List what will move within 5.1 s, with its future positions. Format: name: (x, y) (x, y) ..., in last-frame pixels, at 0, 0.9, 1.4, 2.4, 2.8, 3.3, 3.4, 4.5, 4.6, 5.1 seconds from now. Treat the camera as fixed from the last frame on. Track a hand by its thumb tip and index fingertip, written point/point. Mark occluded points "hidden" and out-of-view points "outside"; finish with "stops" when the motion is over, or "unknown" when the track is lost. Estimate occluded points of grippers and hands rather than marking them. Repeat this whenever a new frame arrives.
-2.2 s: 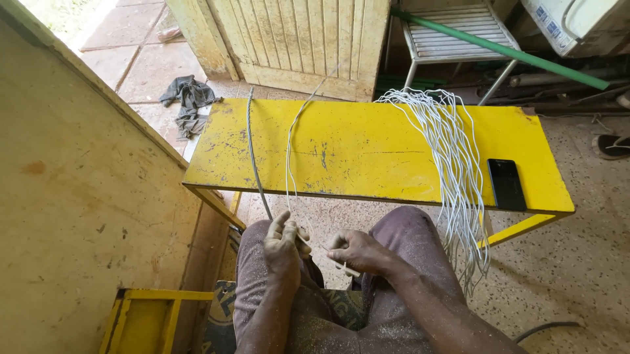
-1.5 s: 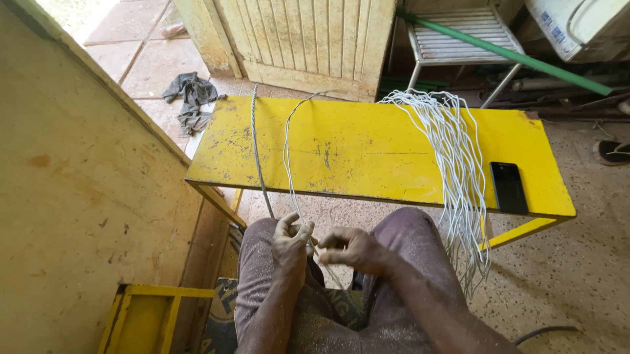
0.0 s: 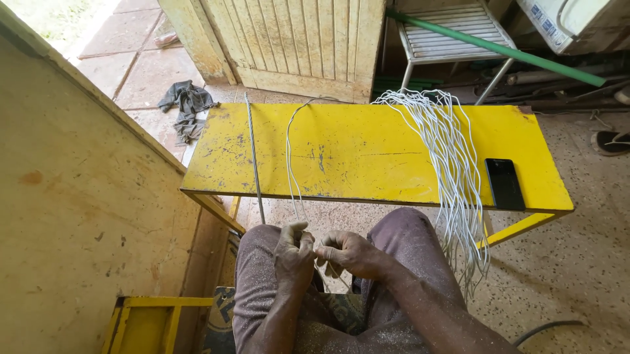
thin wavy metal wire strands: (289, 169) (294, 174) (279, 158) (298, 173) (280, 176) (294, 179) (299, 179) (312, 157) (303, 159) (284, 178)
left hand: (305, 234)/(304, 225) (313, 236)/(296, 224) (281, 232)/(283, 221) (304, 233)/(309, 222) (297, 230)/(289, 212) (315, 239)/(308, 224) (312, 237)/(305, 222) (292, 237)/(287, 219) (310, 241)/(310, 222) (302, 233)/(299, 224)
right hand: (319, 252)/(320, 259) (327, 242)/(318, 250) (329, 245)/(328, 241) (310, 260)/(306, 260) (320, 259)/(322, 259) (313, 262)/(312, 263) (315, 256)/(314, 266) (330, 247)/(323, 247) (322, 247)/(321, 258) (312, 260)/(300, 261)

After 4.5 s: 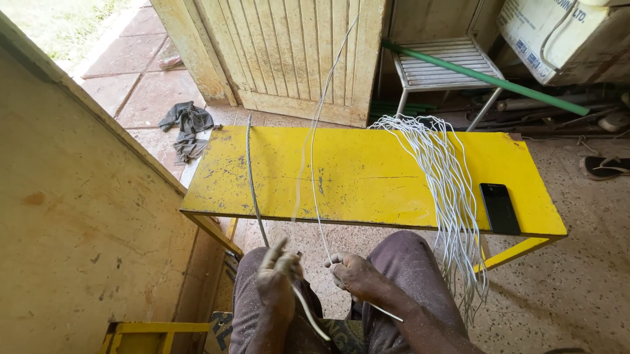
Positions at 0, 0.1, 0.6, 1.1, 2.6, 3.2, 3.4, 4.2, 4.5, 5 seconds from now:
thin wavy metal wire strands: (313, 177) (305, 179) (286, 197) (285, 193) (300, 193) (441, 138) (457, 144) hidden hidden hidden
thick twisted metal cable: (257, 211) (257, 211) (257, 211) (257, 211) (257, 211) (257, 211) (257, 211) (255, 208) (260, 207) (315, 210)
left hand: (293, 256)/(288, 238) (311, 261)/(311, 241) (302, 252)/(300, 243) (291, 249)/(289, 237) (312, 252)/(315, 238) (309, 253)/(317, 244) (296, 251)/(304, 244) (265, 218)/(255, 218) (270, 225)/(269, 226) (311, 195)/(316, 192)
right hand: (331, 267)/(323, 267) (323, 267)/(322, 278) (313, 280)/(300, 281) (337, 267)/(318, 247) (312, 275)/(310, 248) (466, 194)/(461, 163) (478, 203)/(469, 182) (453, 216)/(451, 207) (375, 241)/(369, 234) (342, 257)/(337, 251)

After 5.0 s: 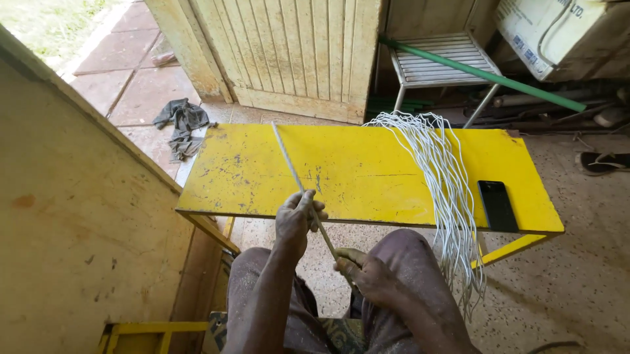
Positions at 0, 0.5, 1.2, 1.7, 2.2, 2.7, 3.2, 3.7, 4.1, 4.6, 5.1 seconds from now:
thick twisted metal cable: (313, 211) (360, 188) (340, 192) (333, 191) (346, 196) (354, 202) stops
left hand: (309, 196)/(314, 192) (324, 275)/(333, 267) (335, 272)/(332, 264) (341, 273)/(337, 268) (305, 272)/(306, 267) (322, 266)/(306, 270) (328, 268)/(314, 269) (314, 274)/(317, 265) (309, 272)/(313, 265) (304, 276)/(313, 267) (287, 292)/(285, 298)
right hand: (341, 258)/(336, 251) (357, 219)/(345, 219) (341, 235)/(336, 252) (339, 245)/(337, 264) (334, 253)/(325, 260) (340, 268)/(345, 273) (342, 267)/(354, 275) (346, 262)/(357, 271) (343, 263)/(356, 272) (343, 264)/(354, 273) (326, 278)/(345, 280)

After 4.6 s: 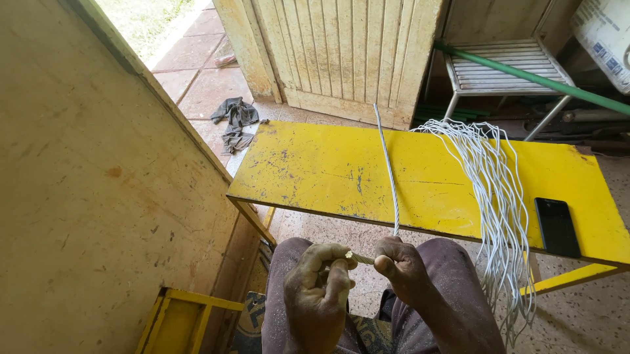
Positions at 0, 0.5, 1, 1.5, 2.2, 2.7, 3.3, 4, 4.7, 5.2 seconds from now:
left hand: (341, 261)/(351, 254) (324, 276)/(321, 281) (317, 277)/(313, 281) (315, 278)/(316, 283) (323, 269)/(342, 264) (335, 272)/(351, 279) (333, 272)/(340, 267) (331, 263)/(344, 263) (312, 279)/(305, 280) (302, 273)/(298, 278)
right hand: (379, 260)/(389, 272) (360, 271)/(379, 277) (356, 275)/(384, 274) (359, 273)/(385, 275) (363, 271)/(380, 279) (364, 280)/(384, 285) (368, 272)/(383, 280) (387, 271)/(394, 280) (341, 280)/(366, 279) (333, 285)/(359, 282)

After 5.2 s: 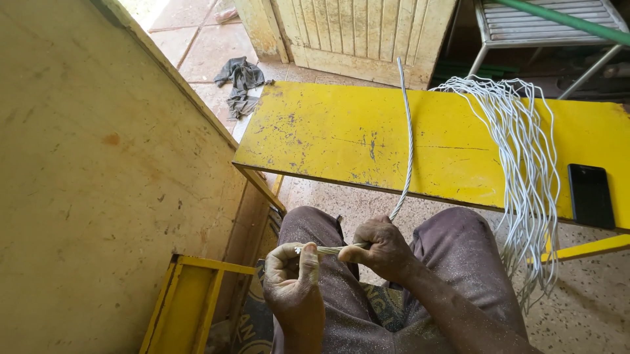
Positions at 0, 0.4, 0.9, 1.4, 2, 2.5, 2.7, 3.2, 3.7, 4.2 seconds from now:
left hand: (309, 247)/(305, 252) (309, 252)/(305, 251) (286, 252)/(305, 247) (297, 255)/(302, 252) (327, 262)/(349, 265) (340, 260)/(356, 268) (342, 259)/(356, 267) (364, 271)/(368, 261) (357, 279)/(357, 275) (355, 278)/(364, 273)
right hand: (342, 258)/(369, 254) (337, 260)/(365, 257) (341, 259)/(368, 254) (335, 261)/(362, 258) (369, 269)/(386, 262) (376, 268)/(396, 261) (377, 269)/(396, 263) (388, 262)/(408, 259) (393, 269)/(414, 262) (386, 269)/(410, 261)

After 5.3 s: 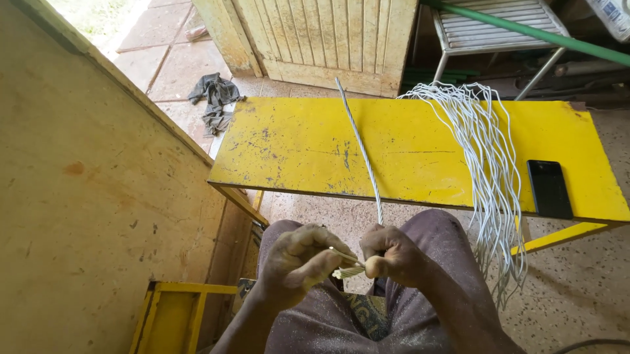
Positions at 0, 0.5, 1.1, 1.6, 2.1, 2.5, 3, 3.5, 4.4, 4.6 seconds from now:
thick twisted metal cable: (373, 181) (376, 181) (382, 180) (385, 176) (384, 181) (378, 174) (386, 175) (394, 180) stops
left hand: (335, 255)/(350, 256) (325, 273)/(322, 258) (312, 266)/(317, 251) (356, 292)/(346, 285) (303, 243)/(307, 245) (327, 279)/(342, 253) (308, 266)/(329, 264) (295, 260)/(321, 259) (267, 246)/(289, 242) (255, 241)/(277, 238)
right hand: (369, 270)/(378, 271) (345, 238)/(368, 261) (337, 230)/(361, 255) (340, 219)/(362, 245) (344, 229)/(349, 241) (336, 227)/(343, 250) (351, 230)/(358, 253) (341, 258)/(340, 257) (329, 259)/(329, 256) (326, 267)/(320, 260)

